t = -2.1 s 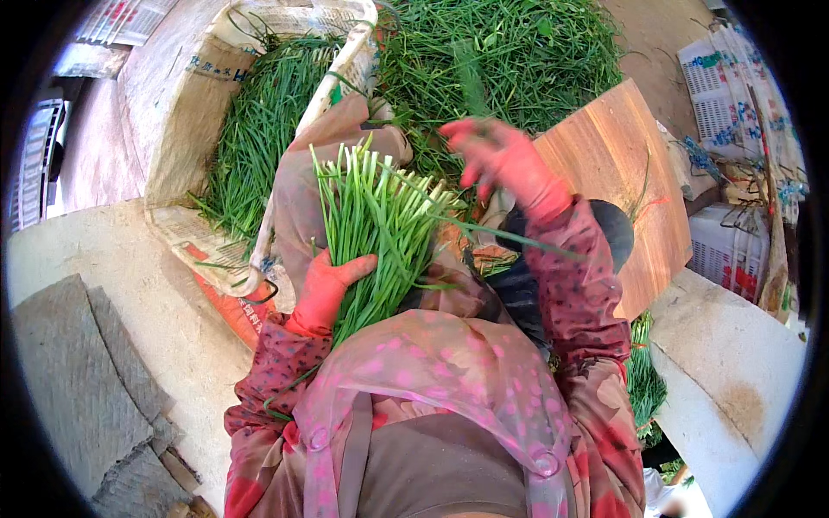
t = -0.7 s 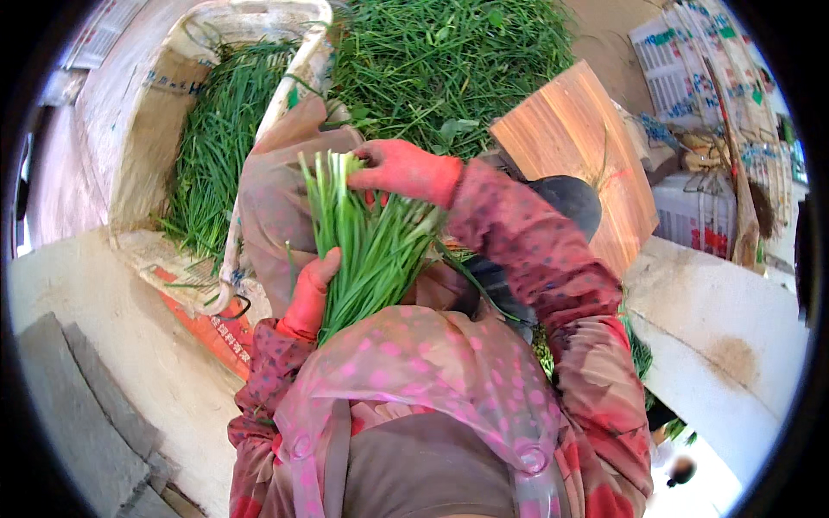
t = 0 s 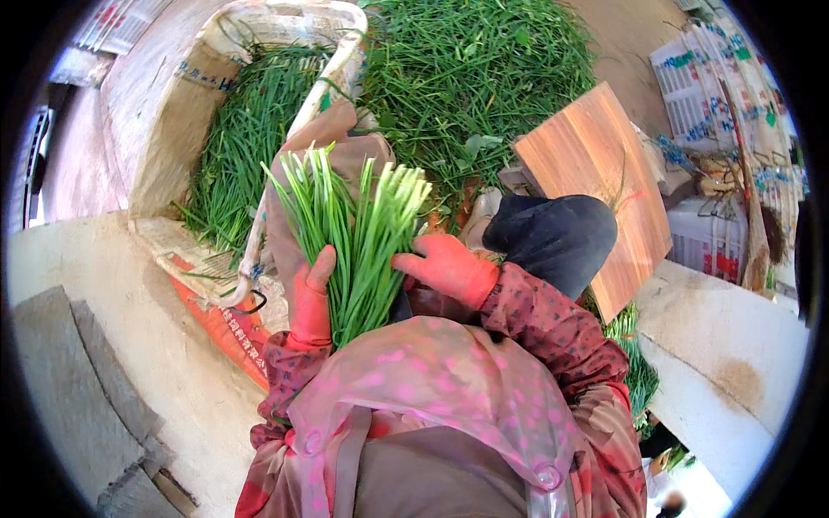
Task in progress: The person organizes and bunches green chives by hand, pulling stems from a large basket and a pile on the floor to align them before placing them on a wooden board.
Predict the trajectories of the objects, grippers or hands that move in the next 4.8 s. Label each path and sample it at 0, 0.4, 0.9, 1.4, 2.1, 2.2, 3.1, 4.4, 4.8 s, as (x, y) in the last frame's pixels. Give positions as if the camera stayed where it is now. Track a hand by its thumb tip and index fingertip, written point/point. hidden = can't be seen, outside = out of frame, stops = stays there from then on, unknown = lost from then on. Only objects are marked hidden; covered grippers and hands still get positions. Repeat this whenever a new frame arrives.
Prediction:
bunch of green chives: (354, 246) (366, 258) (372, 254) (372, 255) (357, 248) (351, 246) (361, 249) (382, 244) (393, 246)
left hand: (328, 248)/(343, 231) (322, 250)/(350, 249) (340, 255)/(370, 251) (359, 267)/(372, 254) (337, 278)/(345, 250) (328, 275)/(334, 249) (351, 281)/(353, 254) (370, 275)/(375, 253) (365, 271)/(368, 257)
right hand: (390, 272)/(408, 263) (442, 232)/(424, 242) (525, 68)/(517, 67) (395, 204)/(393, 196) (405, 225)/(394, 197) (401, 234)/(391, 202) (403, 234)/(407, 230) (378, 193)/(381, 167) (463, 126)/(455, 122)

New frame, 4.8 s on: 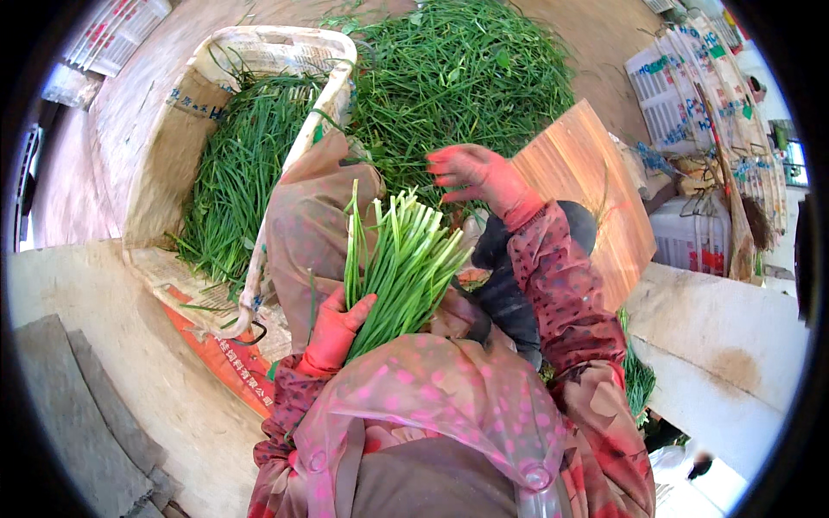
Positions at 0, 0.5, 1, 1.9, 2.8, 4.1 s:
bunch of green chives: (395, 272) (403, 274) (394, 282) (397, 273) (390, 285) (411, 292)
left hand: (370, 297)/(371, 284) (372, 292)/(375, 278) (352, 278)/(381, 263) (386, 293)/(389, 271) (370, 250)/(397, 250) (412, 251)/(412, 248)
right hand: (458, 155)/(450, 151) (466, 143)/(459, 137) (365, 209)/(368, 216) (406, 208)/(398, 174) (387, 213)/(386, 203) (435, 223)/(428, 204)

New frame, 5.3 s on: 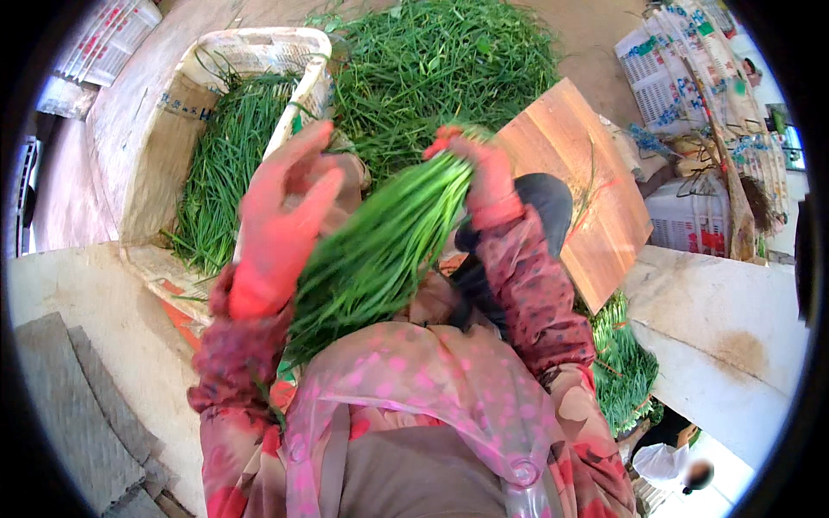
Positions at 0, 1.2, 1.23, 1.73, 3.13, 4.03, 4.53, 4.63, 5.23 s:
bunch of green chives: (382, 246) (417, 142) (420, 139) (557, 41) (591, 96) (355, 207) (332, 280) (334, 281) (341, 284)
left hand: (339, 178)/(335, 134) (419, 234)/(433, 201) (419, 236)/(433, 203) (550, 97)/(543, 63) (551, 181)/(555, 190) (371, 271)/(371, 262) (319, 370)/(320, 363) (319, 369)/(321, 357) (323, 376)/(327, 344)
right hand: (453, 139)/(444, 132) (452, 161)/(423, 142) (451, 157)/(424, 137) (543, 90)/(553, 63) (585, 83)/(584, 74) (437, 188)/(415, 182) (462, 155)/(453, 158) (442, 153)/(437, 154) (357, 163)/(371, 150)

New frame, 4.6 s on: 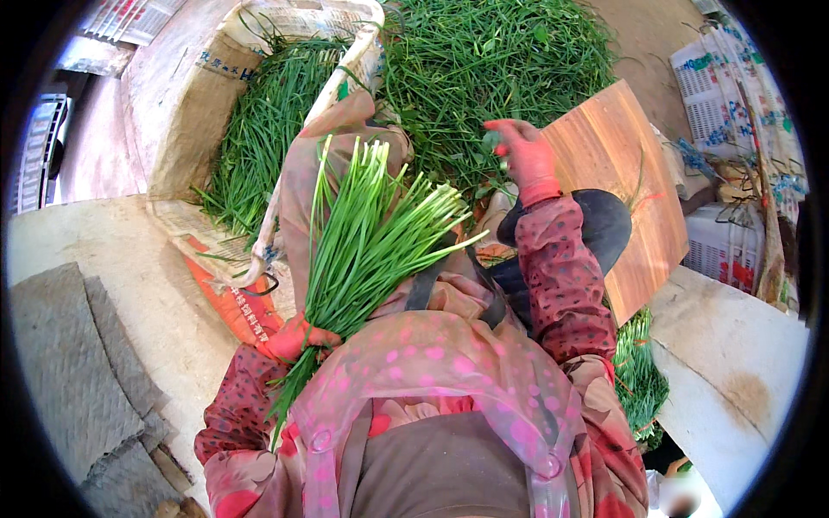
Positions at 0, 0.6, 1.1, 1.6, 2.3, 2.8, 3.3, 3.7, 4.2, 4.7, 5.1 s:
bunch of green chives: (365, 253) (372, 256) (374, 255) (380, 256) (322, 207) (334, 219) (332, 217) (338, 232) (349, 231) (356, 232) (373, 236)
left hand: (338, 341)/(342, 329) (340, 349)/(349, 317) (342, 343)/(350, 313) (345, 340)/(356, 318) (313, 274)/(312, 273) (307, 289)/(310, 290) (325, 285)/(321, 290) (330, 307)/(328, 312) (329, 308)/(331, 302) (339, 319)/(343, 298) (351, 315)/(351, 300)
right hand: (494, 134)/(488, 135) (404, 133)/(419, 121) (388, 112)/(403, 110) (406, 108)/(405, 123) (471, 104)/(455, 108) (429, 169)/(420, 171) (451, 134)/(446, 157) (472, 162)/(464, 162) (477, 152)/(471, 163) (407, 172)/(403, 164) (485, 148)/(482, 147)

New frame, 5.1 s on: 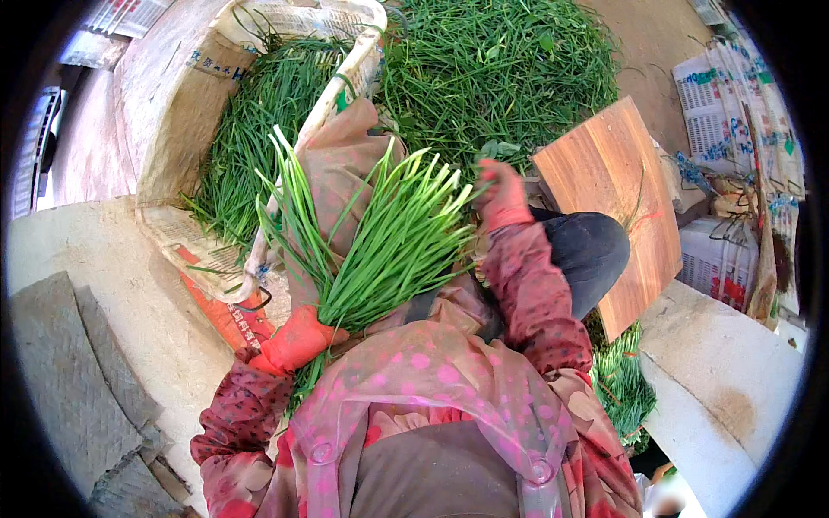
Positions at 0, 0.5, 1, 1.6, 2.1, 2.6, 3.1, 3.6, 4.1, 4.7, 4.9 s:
bunch of green chives: (369, 256) (377, 259) (379, 256) (377, 256) (375, 256) (369, 257) (344, 268) (339, 266) (340, 132) (397, 231) (397, 262)
left hand: (347, 336)/(346, 320) (348, 340)/(349, 316) (347, 337)/(350, 319) (346, 336)/(350, 321) (341, 335)/(343, 325) (335, 336)/(339, 322) (319, 348)/(317, 346) (314, 345)/(316, 335) (286, 185)/(285, 176) (302, 304)/(301, 243) (335, 342)/(316, 278)
right hand: (485, 165)/(482, 163) (410, 189)/(413, 171) (433, 148)/(435, 133) (475, 130)/(470, 143) (424, 154)/(427, 154) (436, 197)/(437, 189) (482, 168)/(477, 162) (484, 175)/(484, 168) (372, 254)/(357, 257) (439, 186)/(403, 188) (427, 169)/(390, 171)

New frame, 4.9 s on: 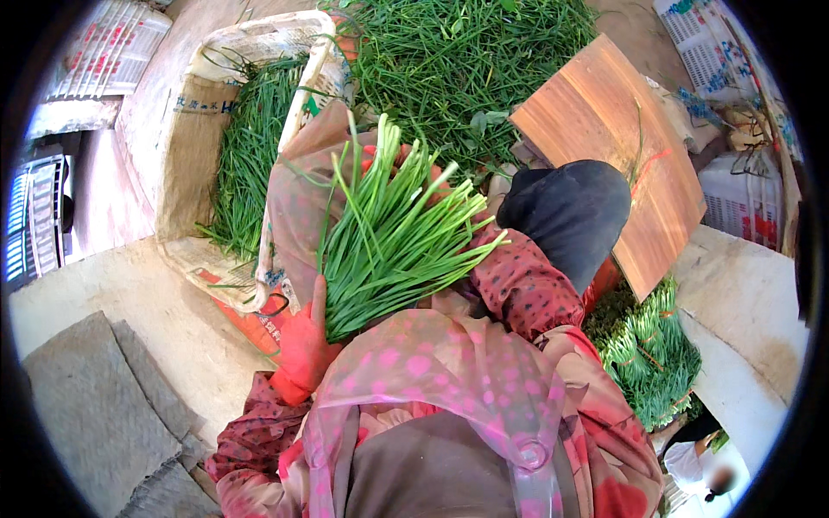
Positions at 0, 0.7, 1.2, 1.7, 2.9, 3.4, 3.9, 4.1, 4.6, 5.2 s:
bunch of green chives: (389, 246) (418, 247) (387, 246) (390, 255) (387, 257) (369, 239) (392, 248) (394, 248) (402, 245) (402, 248)
left hand: (344, 333)/(313, 273) (405, 248)/(417, 224) (369, 254)/(376, 232) (367, 258)/(381, 239) (366, 254)/(381, 240) (350, 253)/(365, 227) (370, 275)/(393, 248) (371, 278)/(393, 249) (398, 277)/(406, 242) (397, 278)/(408, 241)
right hand: (402, 151)/(368, 161) (423, 144)/(388, 147) (409, 181)/(411, 163) (485, 109)/(477, 109) (475, 90)/(472, 94) (412, 185)/(412, 174) (438, 200)/(439, 197) (529, 104)/(515, 106) (458, 129)/(466, 122) (442, 150)/(452, 149)

